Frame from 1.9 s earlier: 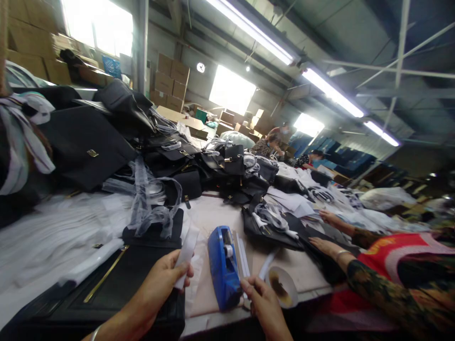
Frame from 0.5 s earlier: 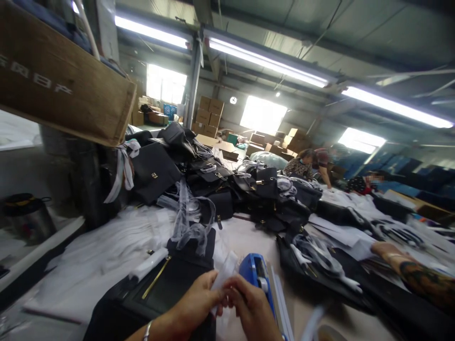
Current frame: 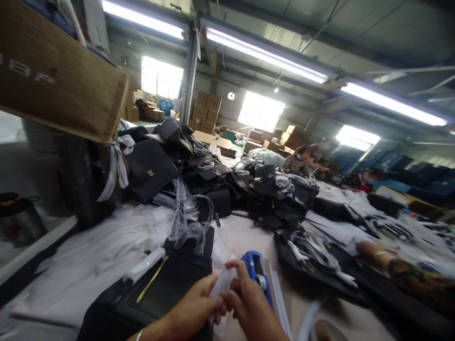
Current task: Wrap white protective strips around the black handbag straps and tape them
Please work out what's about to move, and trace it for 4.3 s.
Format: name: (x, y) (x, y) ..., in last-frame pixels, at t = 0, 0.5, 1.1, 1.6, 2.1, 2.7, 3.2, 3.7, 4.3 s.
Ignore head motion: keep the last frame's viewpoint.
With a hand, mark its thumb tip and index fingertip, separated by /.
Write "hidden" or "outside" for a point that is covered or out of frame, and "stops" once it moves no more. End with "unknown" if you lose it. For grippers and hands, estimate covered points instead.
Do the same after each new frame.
white protective strip: (223, 283) (222, 288) (213, 283) (218, 284) (224, 287) (220, 289) (216, 283) (219, 287) (195, 294)
left hand: (228, 306)/(233, 292) (230, 276)/(229, 293) (223, 271)/(229, 283) (224, 271)/(225, 287) (231, 282)/(225, 294) (226, 289)/(221, 292) (223, 284)/(223, 293) unknown
right hand: (231, 295)/(225, 269) (230, 295)/(229, 267) (225, 281)/(227, 264) (232, 281)/(233, 265) (230, 271)/(225, 274) (226, 274)/(223, 275) (227, 270)/(223, 275) (231, 272)/(228, 274) (201, 324)/(210, 307)

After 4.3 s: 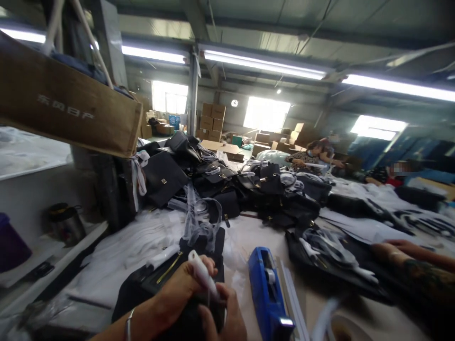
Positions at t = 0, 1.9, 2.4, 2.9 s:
white protective strip: (203, 276) hidden hidden (220, 272)

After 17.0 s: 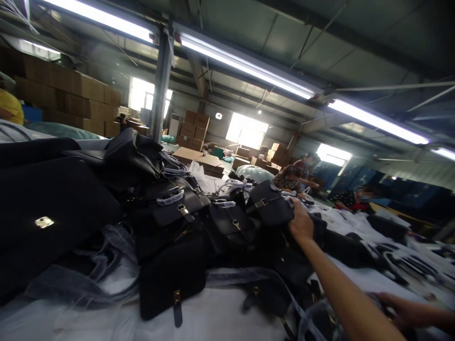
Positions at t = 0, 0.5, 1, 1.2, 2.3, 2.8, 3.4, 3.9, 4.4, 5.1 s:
black handbag with plastic-wrapped straps: (272, 208) (296, 226) (273, 305) outside hidden hidden hidden hidden hidden hidden
right hand: (292, 211)/(291, 198) (328, 193)/(319, 180) (355, 207)/(320, 174) (300, 246)/(257, 194) outside unknown

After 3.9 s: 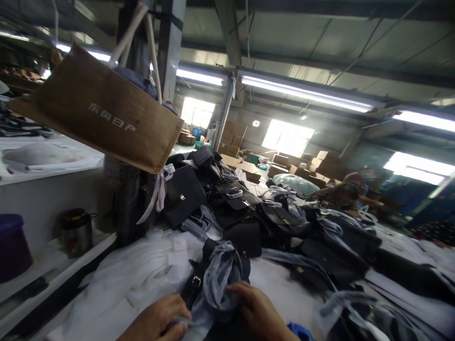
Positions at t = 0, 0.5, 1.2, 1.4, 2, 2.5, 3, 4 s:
black handbag with plastic-wrapped straps: (219, 301) (217, 302) (215, 317) (214, 322) (205, 335) outside outside outside
right hand: (248, 307)/(228, 286) (233, 264)/(227, 258) (236, 270)/(233, 262) (241, 286)/(236, 264) outside (244, 265)/(252, 265) (199, 340)/outside (207, 329)/(203, 329)

